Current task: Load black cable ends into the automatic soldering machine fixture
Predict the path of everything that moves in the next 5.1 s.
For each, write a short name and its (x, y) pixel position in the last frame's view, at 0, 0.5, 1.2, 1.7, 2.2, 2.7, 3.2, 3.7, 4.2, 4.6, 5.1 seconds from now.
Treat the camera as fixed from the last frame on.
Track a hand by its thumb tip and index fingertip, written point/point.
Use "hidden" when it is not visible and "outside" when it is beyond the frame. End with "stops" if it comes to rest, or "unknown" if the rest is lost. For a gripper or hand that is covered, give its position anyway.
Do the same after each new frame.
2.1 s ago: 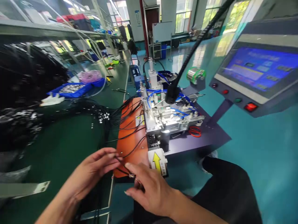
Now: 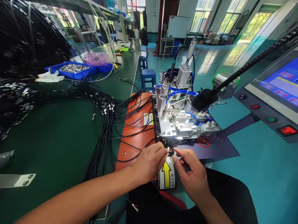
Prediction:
left hand: (167, 155)/(166, 158) (167, 155)/(166, 157) (166, 154)/(165, 157) (166, 153)/(166, 155) (166, 154)/(166, 156) (166, 154)/(166, 155) (163, 154)/(167, 155) (160, 153)/(166, 152) stops
right hand: (177, 159)/(173, 150) (177, 159)/(174, 151) (177, 160)/(173, 151) (172, 152)/(171, 154) (179, 148)/(177, 153) (174, 148)/(176, 156) (173, 146)/(172, 153) stops

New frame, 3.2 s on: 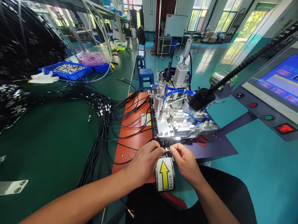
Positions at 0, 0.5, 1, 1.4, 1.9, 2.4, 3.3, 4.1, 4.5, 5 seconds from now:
black cable: (125, 162) (125, 162) (126, 162) (126, 162) (126, 162) (126, 162) (125, 163) (125, 163) (123, 163) (148, 132)
left hand: (161, 156)/(165, 156) (158, 154)/(164, 153) (158, 154)/(164, 153) (159, 154)/(164, 153) (159, 154)/(164, 154) (160, 156)/(164, 156) (158, 159)/(163, 156) (159, 159)/(162, 158) (154, 155)/(156, 157) (143, 146)/(148, 149)
right hand: (171, 147)/(171, 154) (170, 146)/(169, 153) (170, 146)/(169, 152) (170, 146)/(169, 152) (170, 146)/(169, 153) (173, 149)/(171, 151) (172, 147)/(170, 151) (171, 147)/(169, 152) (172, 146)/(172, 153) (158, 181)/(155, 185)

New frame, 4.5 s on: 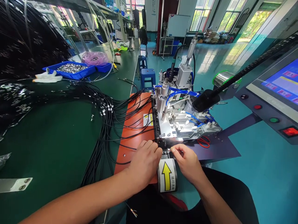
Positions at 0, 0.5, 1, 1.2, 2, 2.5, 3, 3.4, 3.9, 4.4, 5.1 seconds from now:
black cable: (126, 163) (151, 133) (151, 133) (151, 133) hidden hidden hidden hidden hidden hidden hidden
black cable: (129, 207) (129, 207) (128, 182) (148, 170) (132, 153) stops
left hand: (156, 155)/(158, 158) (146, 146)/(151, 150) (125, 189)/(133, 188) (148, 177)/(157, 176) (166, 157)/(168, 157) (166, 156)/(168, 156) (164, 155)/(164, 159) (164, 154)/(164, 159) (163, 154)/(165, 158) (164, 155)/(165, 158) (164, 158)/(167, 154)
right hand: (174, 147)/(174, 154) (161, 182)/(157, 186) (130, 211)/(132, 222) (154, 174)/(154, 185) (178, 161)/(177, 153) (180, 161)/(178, 154) (180, 161)/(176, 154) (178, 164)/(174, 152) (174, 155)/(171, 155) (172, 155)/(170, 156) (175, 150)/(175, 159)

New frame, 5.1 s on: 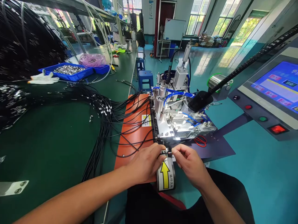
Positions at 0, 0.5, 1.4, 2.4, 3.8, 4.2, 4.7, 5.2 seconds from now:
left hand: (162, 157)/(165, 153) (161, 153)/(163, 154) (158, 154)/(164, 153) (158, 154)/(164, 153) (159, 153)/(163, 153) (159, 155)/(164, 155) (158, 156)/(162, 155) (157, 172)/(162, 153)
right hand: (173, 149)/(173, 158) (172, 148)/(172, 155) (171, 147)/(169, 153) (171, 147)/(169, 153) (170, 147)/(169, 153) (169, 152)/(169, 158) (170, 149)/(171, 156) (171, 146)/(169, 148)

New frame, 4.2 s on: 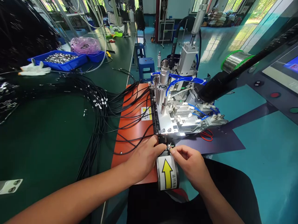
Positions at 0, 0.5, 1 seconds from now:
left hand: (160, 153)/(166, 152) (159, 154)/(164, 153) (158, 170)/(164, 150)
right hand: (172, 150)/(172, 156) (173, 146)/(174, 154) (174, 143)/(171, 145)

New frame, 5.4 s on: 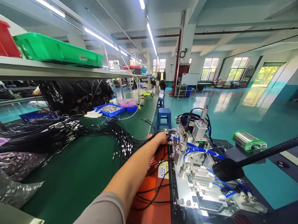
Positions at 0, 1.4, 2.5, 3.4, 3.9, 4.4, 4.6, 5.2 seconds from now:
bunch of black cables with metal connectors: hidden (139, 141) (135, 146) (133, 145) (133, 146) (134, 147) stops

